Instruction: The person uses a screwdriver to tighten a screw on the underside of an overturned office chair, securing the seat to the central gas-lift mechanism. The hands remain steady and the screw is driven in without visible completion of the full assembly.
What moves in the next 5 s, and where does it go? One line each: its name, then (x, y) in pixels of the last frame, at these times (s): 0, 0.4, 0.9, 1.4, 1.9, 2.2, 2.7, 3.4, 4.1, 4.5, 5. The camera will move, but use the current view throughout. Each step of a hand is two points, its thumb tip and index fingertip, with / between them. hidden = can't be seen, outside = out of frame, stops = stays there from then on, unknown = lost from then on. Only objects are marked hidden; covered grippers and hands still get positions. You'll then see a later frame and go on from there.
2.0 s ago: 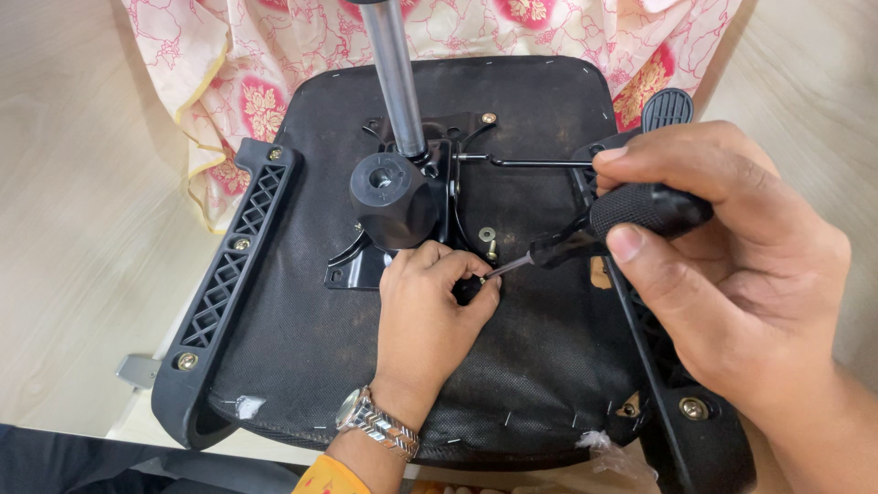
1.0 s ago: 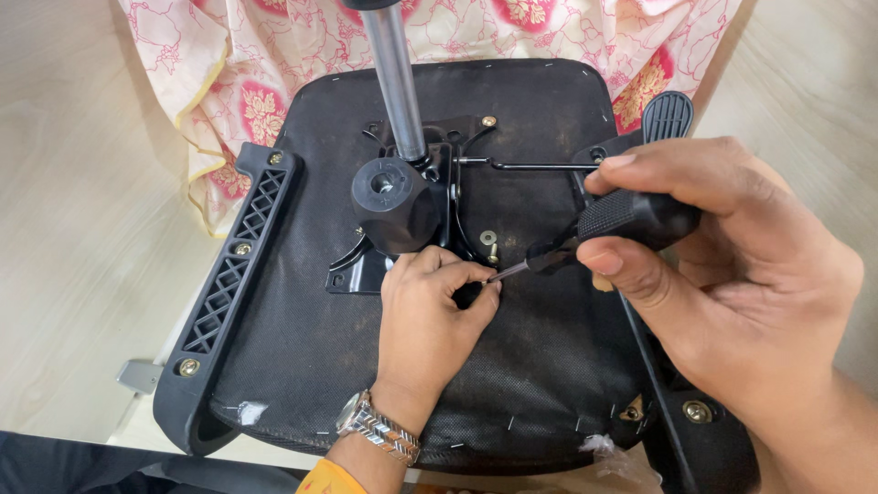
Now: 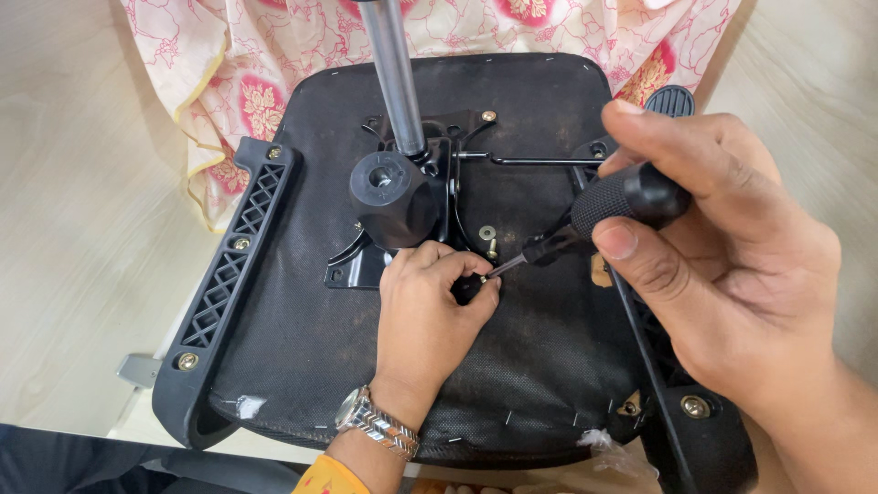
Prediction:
black-handled screwdriver: (587, 222) (591, 228) (598, 231) (598, 230) (597, 225) (605, 232) (598, 224) (610, 232) (598, 248) (603, 233) (601, 235)
right hand: (599, 235)/(623, 119) (621, 241)/(635, 163) (624, 234)/(635, 163) (604, 232)/(636, 141) (620, 229)/(672, 161) (642, 236)/(676, 182) (613, 226)/(635, 161) (649, 235)/(670, 162) (620, 253)/(630, 187) (619, 254)/(630, 155) (610, 252)/(684, 162)

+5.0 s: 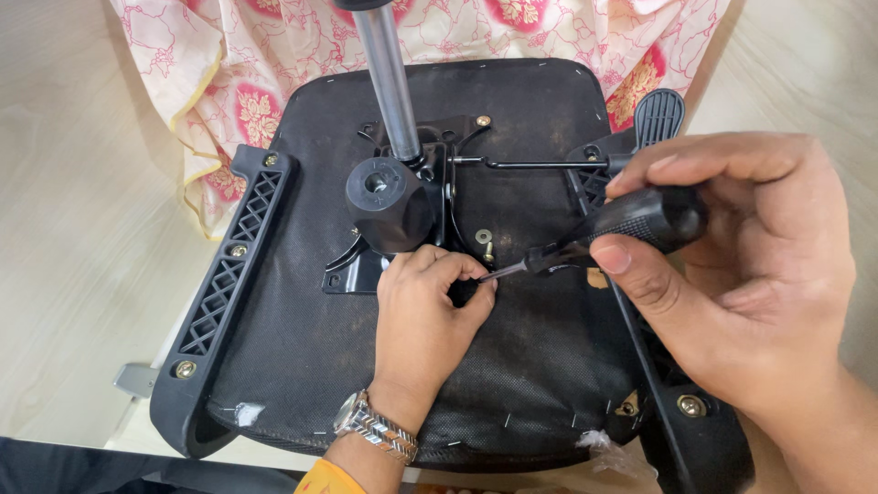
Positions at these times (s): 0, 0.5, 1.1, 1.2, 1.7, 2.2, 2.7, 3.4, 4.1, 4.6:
right hand: (603, 253)/(676, 163) (614, 234)/(700, 158) (611, 234)/(692, 155) (608, 235)/(683, 159) (619, 249)/(647, 166) (605, 253)/(633, 173) (642, 232)/(667, 156) (638, 236)/(645, 167) (632, 248)/(676, 163) (594, 256)/(635, 167)

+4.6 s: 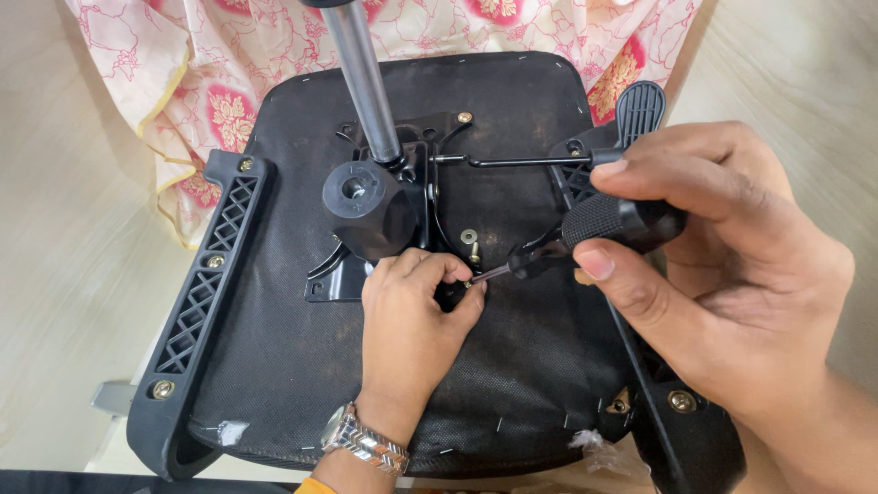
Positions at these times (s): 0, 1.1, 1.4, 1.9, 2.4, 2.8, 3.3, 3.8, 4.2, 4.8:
black-handled screwdriver: (576, 236) (583, 228) (568, 226) (579, 230) (568, 229) (561, 215) (564, 225) (575, 219) (575, 212) (571, 212)
right hand: (581, 261)/(618, 169) (585, 251)/(607, 145) (583, 242)/(619, 147) (606, 239)/(622, 134) (586, 246)/(606, 130) (591, 232)/(605, 123) (615, 235)/(600, 156) (619, 231)/(628, 121) (601, 230)/(620, 121) (599, 228)/(622, 122)

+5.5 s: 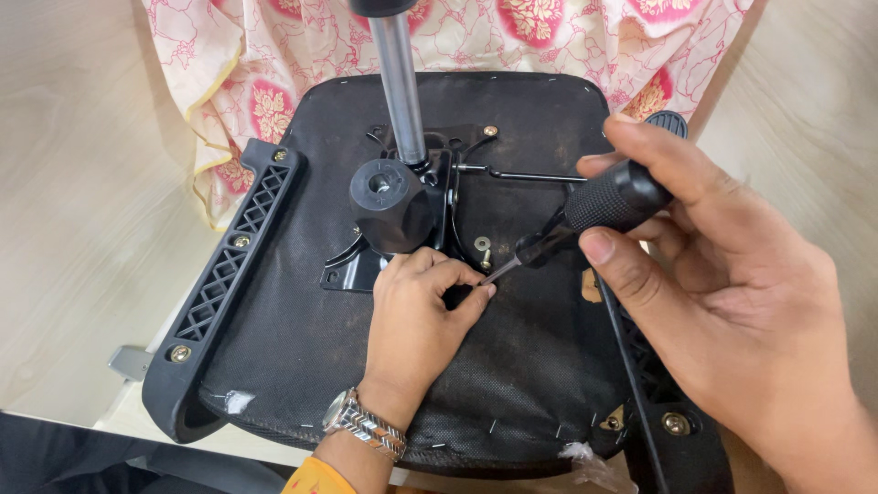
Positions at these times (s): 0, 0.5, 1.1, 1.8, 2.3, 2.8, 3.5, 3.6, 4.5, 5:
right hand: (597, 249)/(621, 131) (615, 225)/(635, 131) (609, 233)/(654, 106) (613, 236)/(634, 150) (608, 233)/(632, 155) (624, 239)/(632, 150) (618, 251)/(617, 162) (600, 259)/(609, 161) (582, 247)/(607, 162) (605, 225)/(630, 132)

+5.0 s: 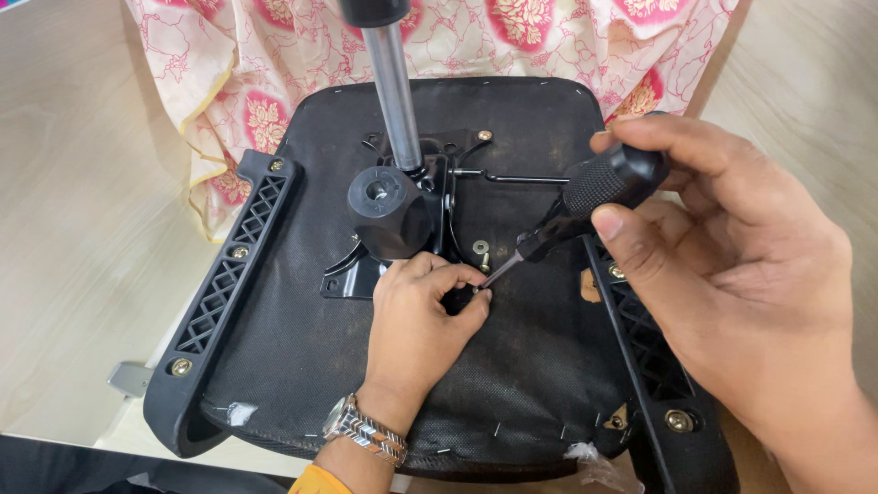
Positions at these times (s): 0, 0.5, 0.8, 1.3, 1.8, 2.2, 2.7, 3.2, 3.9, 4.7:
black-handled screwdriver: (572, 206) (574, 202) (568, 211) (572, 210) (567, 214) (567, 214) (574, 215) (573, 217) (563, 232) (575, 216)
right hand: (603, 224)/(624, 130) (611, 220)/(638, 129) (588, 232)/(624, 143) (604, 217)/(620, 133) (593, 224)/(611, 156) (593, 237)/(613, 147) (610, 234)/(625, 142) (585, 233)/(624, 150) (579, 245)/(591, 161) (628, 211)/(625, 141)

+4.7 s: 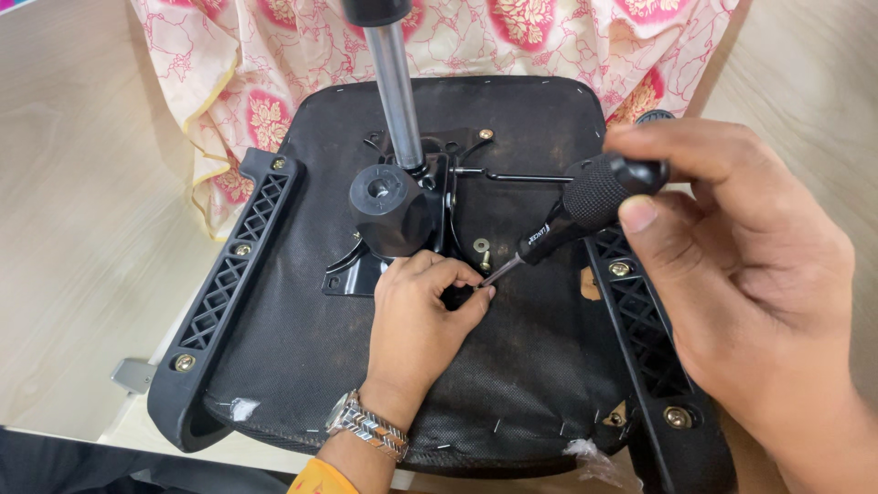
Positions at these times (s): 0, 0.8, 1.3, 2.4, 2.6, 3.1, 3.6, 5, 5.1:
black-handled screwdriver: (573, 211) (576, 206) (576, 208) (585, 223) (587, 217) (585, 224) (586, 225) (587, 208) (588, 207)
right hand: (626, 207)/(623, 137) (619, 214)/(637, 128) (616, 218)/(628, 137) (612, 214)/(637, 171) (617, 217)/(676, 137) (635, 225)/(640, 151) (618, 224)/(630, 158) (621, 219)/(688, 87) (621, 216)/(680, 106)

